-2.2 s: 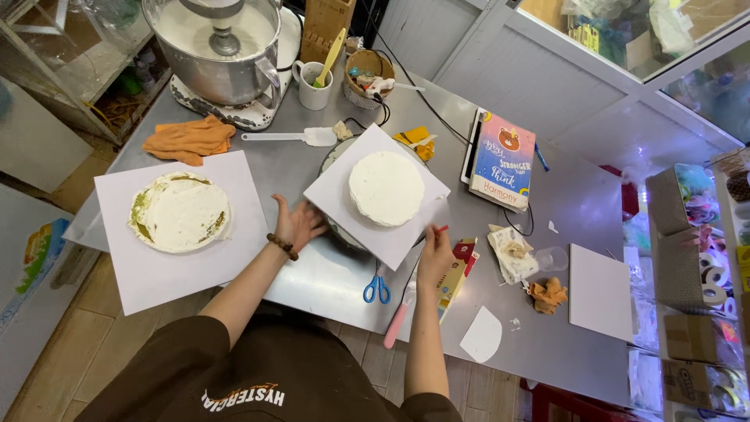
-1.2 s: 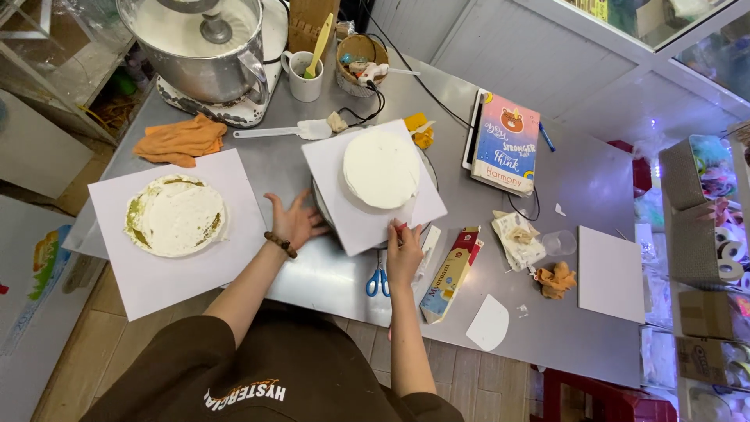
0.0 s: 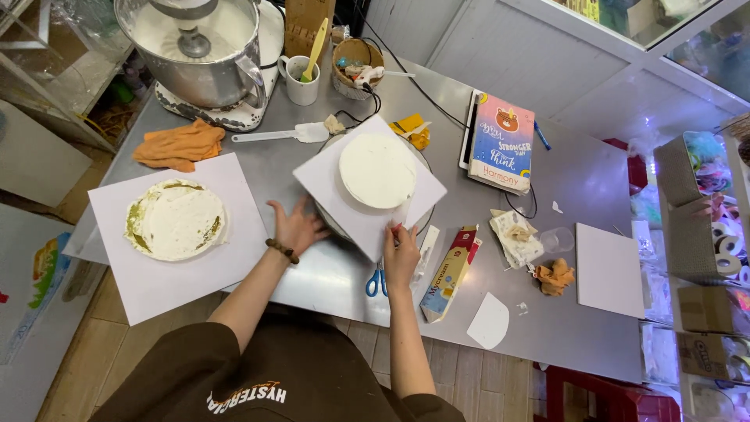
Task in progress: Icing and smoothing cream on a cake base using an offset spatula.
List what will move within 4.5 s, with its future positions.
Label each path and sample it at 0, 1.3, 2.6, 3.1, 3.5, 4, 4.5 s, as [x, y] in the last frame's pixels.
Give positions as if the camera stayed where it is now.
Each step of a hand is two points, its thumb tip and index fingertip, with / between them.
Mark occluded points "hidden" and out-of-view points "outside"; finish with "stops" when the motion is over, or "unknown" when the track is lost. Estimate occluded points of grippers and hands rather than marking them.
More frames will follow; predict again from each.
smooth white frosted cake on square board: [376, 173] [368, 200] [372, 196] [367, 190] [359, 189] stops
round metal cake turntable: [371, 188] [357, 204] [357, 203] [353, 204] [347, 204] stops
clear plastic icing scraper: [398, 215] [418, 217] [407, 233] [426, 185] [370, 154] [365, 165] [347, 192]
left hand: [266, 199]/[312, 191] [261, 198]/[294, 204] [242, 209]/[295, 200] [265, 226]/[320, 229] [267, 233]/[322, 241] [271, 234]/[324, 243] [275, 234]/[328, 252]
right hand: [389, 228]/[389, 233] [411, 238]/[414, 230] [395, 251]/[399, 243] [436, 195]/[434, 187] [387, 161]/[376, 146] [385, 178]/[372, 165] [369, 199]/[353, 186]

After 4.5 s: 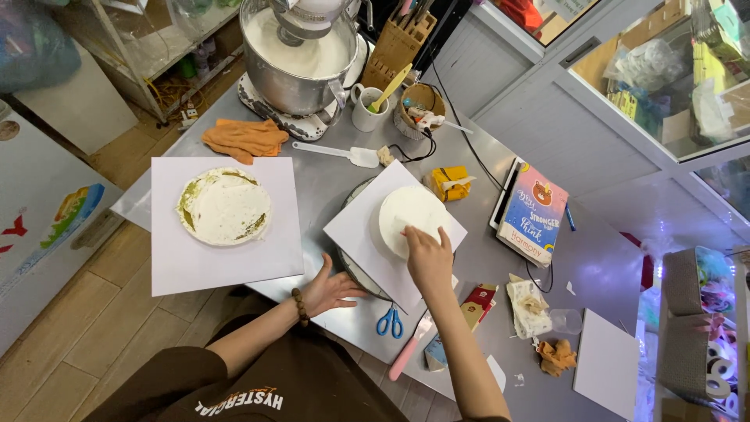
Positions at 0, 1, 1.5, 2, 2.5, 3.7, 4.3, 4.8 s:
clear plastic icing scraper: [402, 229] [423, 200] [427, 203] [427, 210] [418, 218] [424, 194] [425, 197] [435, 198]
left hand: [323, 249]/[363, 278] [291, 219]/[332, 228] [289, 220]/[331, 233] [293, 219]/[332, 233] [288, 221]/[333, 235] [294, 218]/[332, 231] stops
right hand: [421, 240]/[409, 225] [437, 208]/[426, 194] [443, 213]/[434, 198] [443, 221]/[434, 204] [433, 231]/[424, 215] [440, 207]/[432, 192] [439, 209]/[431, 195] [449, 214]/[441, 197]

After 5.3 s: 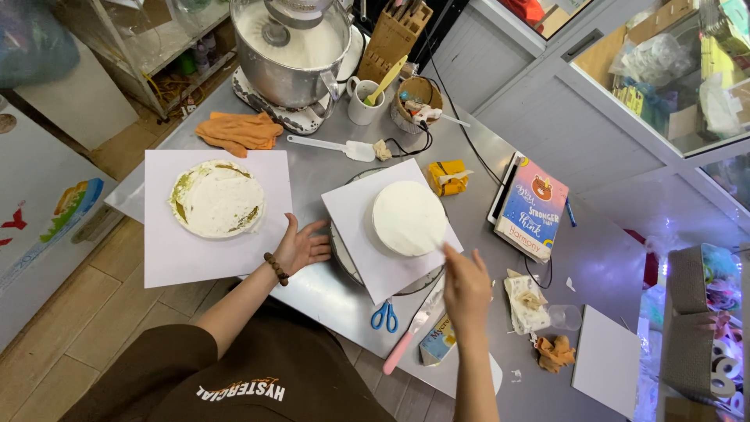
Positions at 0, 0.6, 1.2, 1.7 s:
clear plastic icing scraper: [436, 243] [484, 276] [458, 257] [437, 256]
left hand: [285, 210]/[325, 221] [292, 214]/[334, 232] [298, 216]/[336, 237] [290, 213]/[335, 225]
right hand: [451, 265]/[444, 247] [503, 278]/[501, 273] [451, 280]/[457, 270] [424, 273]/[427, 265]

